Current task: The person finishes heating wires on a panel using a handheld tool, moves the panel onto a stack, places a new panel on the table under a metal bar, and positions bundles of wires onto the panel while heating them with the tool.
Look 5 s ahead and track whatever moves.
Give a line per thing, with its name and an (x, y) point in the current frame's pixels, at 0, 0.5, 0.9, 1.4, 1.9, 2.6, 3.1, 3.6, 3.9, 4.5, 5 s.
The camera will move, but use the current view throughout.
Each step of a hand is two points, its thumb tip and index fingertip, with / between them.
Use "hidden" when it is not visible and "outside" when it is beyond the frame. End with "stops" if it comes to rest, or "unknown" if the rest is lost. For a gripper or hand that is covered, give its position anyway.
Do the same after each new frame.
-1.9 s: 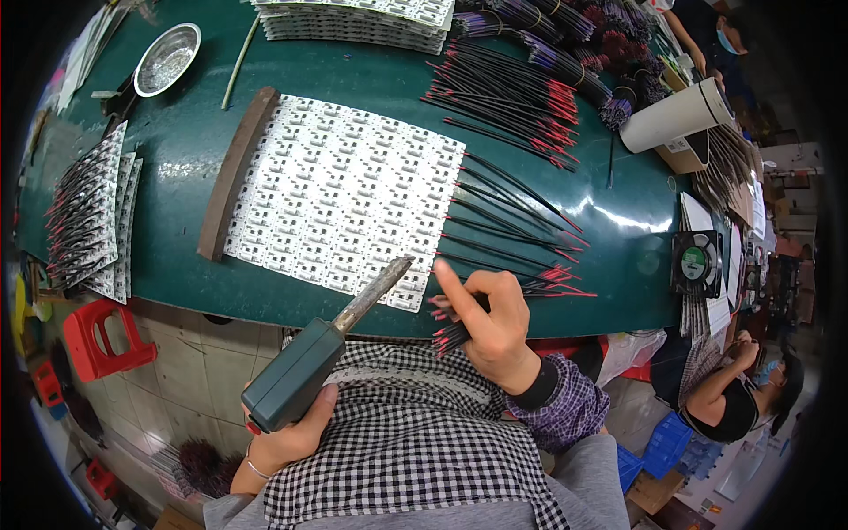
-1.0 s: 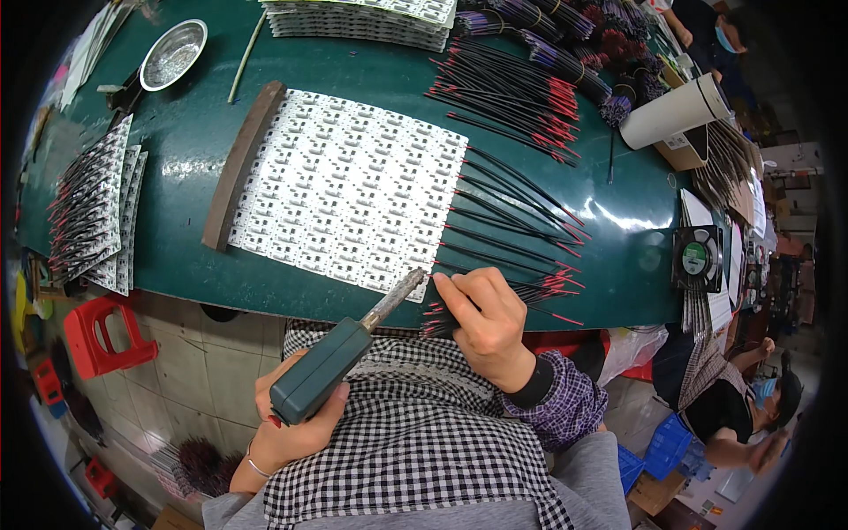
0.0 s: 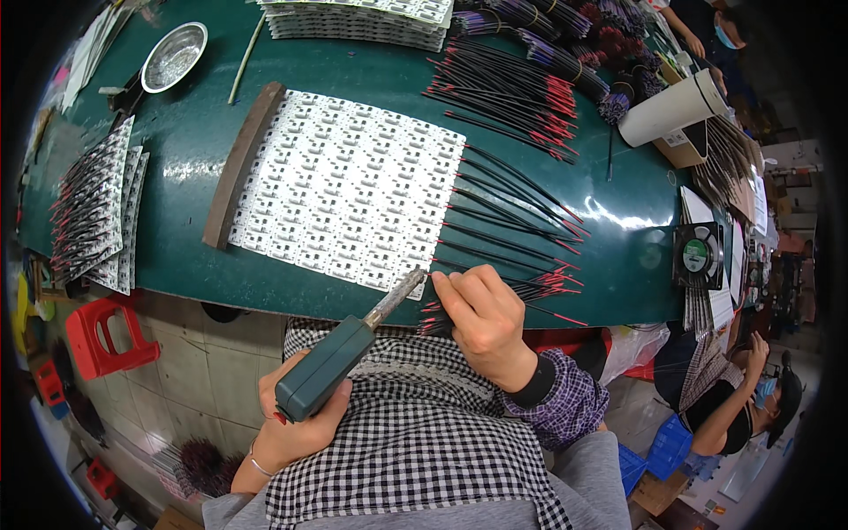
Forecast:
dark green soldering gun: (343, 348) (335, 354) (340, 354) (308, 355) (318, 360) (339, 364) (333, 369) (330, 368) (332, 368) (309, 364) (302, 335)
handful of black wires with red tips: (490, 301) (490, 299) (490, 299) (487, 315) (488, 314) (486, 314) (486, 313) (487, 313) (488, 312) (491, 308) (637, 308)
left hand: (345, 391)/(340, 373) (339, 387)/(334, 374) (344, 395)/(337, 378) (329, 393)/(319, 376) (334, 399)/(327, 385) (340, 403)/(334, 387) (336, 405)/(332, 389) (336, 406)/(330, 389) (335, 408)/(332, 390) (327, 402)/(318, 384) (322, 377)/(306, 343)
right hand: (448, 301)/(443, 276) (450, 300)/(444, 275) (450, 302)/(443, 279) (445, 313)/(431, 278) (453, 316)/(442, 293) (460, 319)/(440, 291) (459, 317)/(441, 291) (459, 315)/(441, 292) (463, 315)/(443, 290) (459, 310)/(442, 289) (648, 272)/(624, 276)

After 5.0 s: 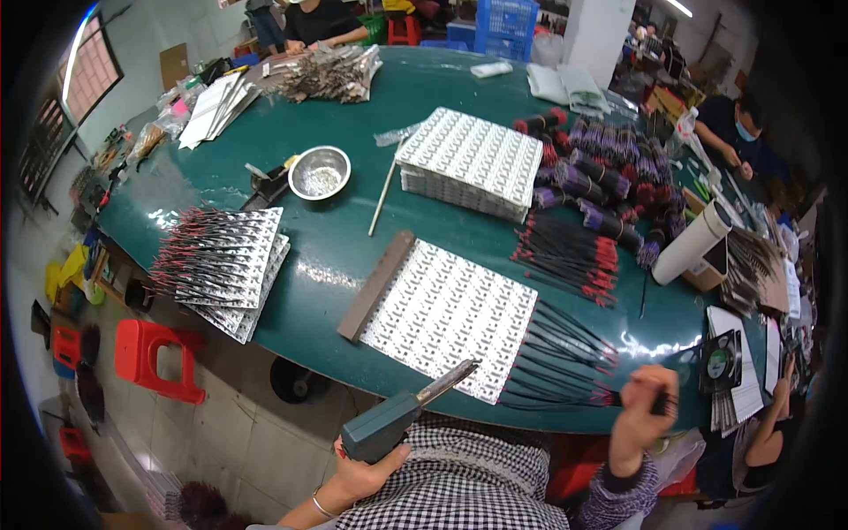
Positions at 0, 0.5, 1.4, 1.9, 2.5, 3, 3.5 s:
dark green soldering gun: (398, 415) (395, 405) (353, 407) (386, 435) (402, 442) stops
handful of black wires with red tips: (647, 399) (650, 310) (525, 404) (521, 407) (523, 402) (524, 397) (526, 390)
left hand: (405, 448)/(399, 421) (406, 439)/(399, 412) (364, 449)/(355, 415) (391, 466)/(387, 452) (402, 468)/(400, 452) (394, 472)/(394, 454) (397, 473)/(397, 459)
right hand: (653, 372)/(637, 378) (621, 302)/(623, 300) (493, 399)/(492, 385) (492, 399)/(495, 389) (491, 397)/(496, 388) stops

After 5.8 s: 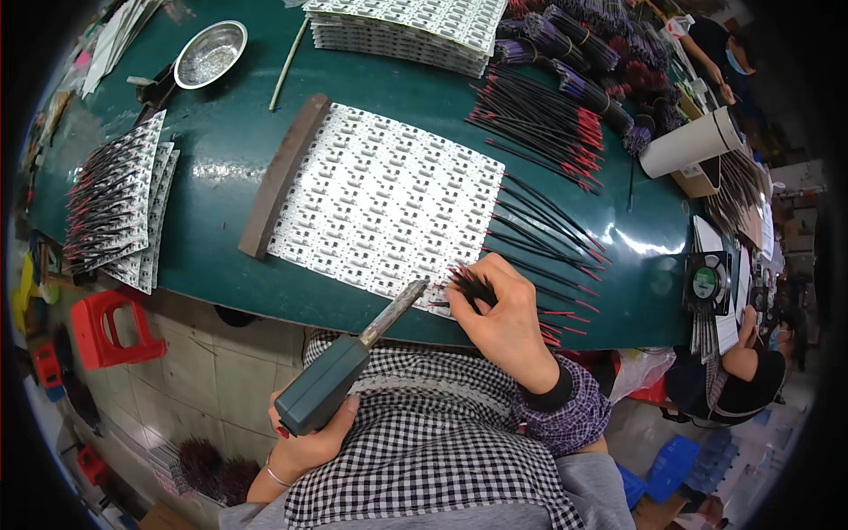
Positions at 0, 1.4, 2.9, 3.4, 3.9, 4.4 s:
handful of black wires with red tips: (496, 299) (494, 303) (496, 286) (509, 288) (505, 288) (502, 288)
left hand: (356, 402)/(348, 390) (356, 405)/(350, 385) (351, 403)/(343, 390) (352, 397)/(355, 389) (358, 388)/(349, 377) (356, 393)/(348, 363)
right hand: (453, 294)/(462, 284) (452, 293)/(464, 289) (456, 287)/(462, 280) (468, 275)/(467, 255) (459, 276)/(463, 264) (457, 275)/(461, 267)

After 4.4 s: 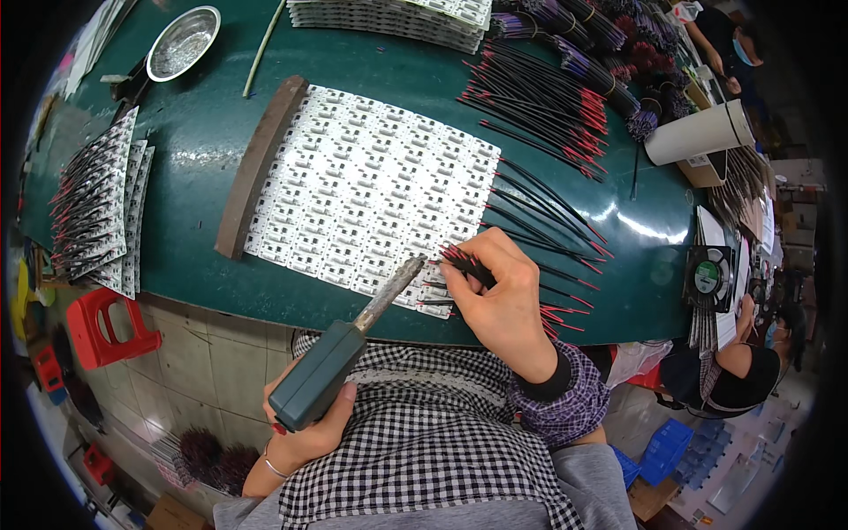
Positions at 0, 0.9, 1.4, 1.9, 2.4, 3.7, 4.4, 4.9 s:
handful of black wires with red tips: (497, 284) (495, 283) (498, 274) (496, 267) (495, 265) (500, 283) (497, 278) (504, 279)

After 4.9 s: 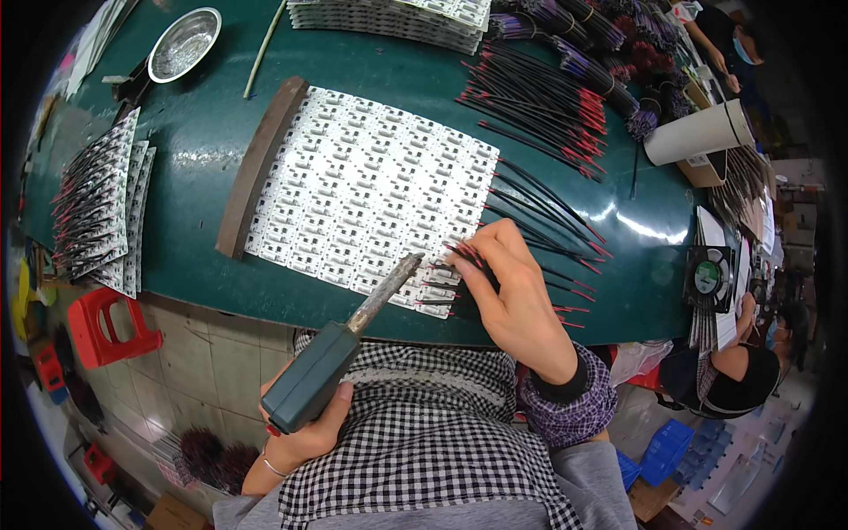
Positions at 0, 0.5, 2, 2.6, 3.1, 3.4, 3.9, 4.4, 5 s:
dark green soldering gun: (330, 355) (330, 345) (335, 344) (343, 343) (337, 349) (323, 345) (329, 329) (334, 326) (349, 326)
handful of black wires with red tips: (502, 280) (505, 274) (503, 263) (503, 259) (501, 258) (508, 261) (512, 253) (509, 250) (505, 249)
left hand: (347, 386)/(336, 371) (347, 379)/(335, 359) (345, 382)/(336, 359) (348, 381)/(343, 359) (348, 383)/(341, 362) (344, 379)/(331, 355) (344, 368)/(334, 346) (347, 365)/(335, 344) (354, 362)/(347, 337)
right hand: (460, 261)/(460, 251) (456, 256)/(462, 240) (456, 252)/(459, 245) (453, 253)/(457, 246) (455, 253)/(456, 247) (467, 246)/(468, 238) (463, 237)/(469, 226) (459, 235)/(466, 227) (457, 235)/(463, 230)

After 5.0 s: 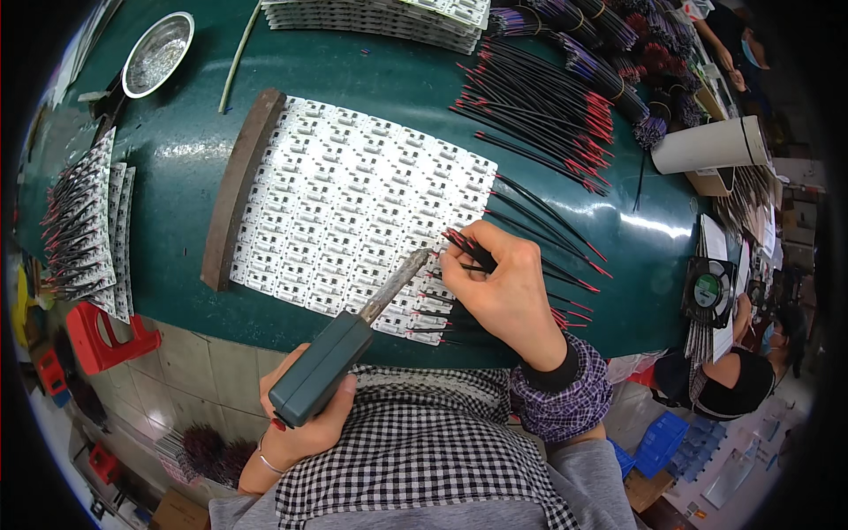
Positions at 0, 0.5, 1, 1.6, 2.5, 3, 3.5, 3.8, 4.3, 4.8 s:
dark green soldering gun: (341, 347) (331, 351) (343, 351) (316, 348) (333, 333) (343, 330) (338, 334) (344, 334) (318, 331) (331, 315)
handful of black wires with red tips: (501, 272) (501, 269) (500, 251) (520, 252) (510, 259) (509, 258) (509, 246) (509, 246) (526, 238) (515, 240)
left hand: (347, 382)/(339, 359) (342, 387)/(331, 365) (345, 388)/(339, 367) (338, 384)/(327, 365) (344, 379)/(334, 340) (353, 374)/(343, 349) (347, 371)/(338, 349) (349, 375)/(341, 355) (347, 382)/(334, 342) (348, 372)/(334, 326)
right hand: (450, 257)/(457, 250) (453, 256)/(458, 251) (454, 249)/(462, 246) (484, 239)/(485, 227) (459, 241)/(465, 230) (459, 239)/(464, 231) (459, 235)/(464, 229) (454, 238)/(463, 228) (496, 223)/(489, 207) (463, 226)/(472, 214)

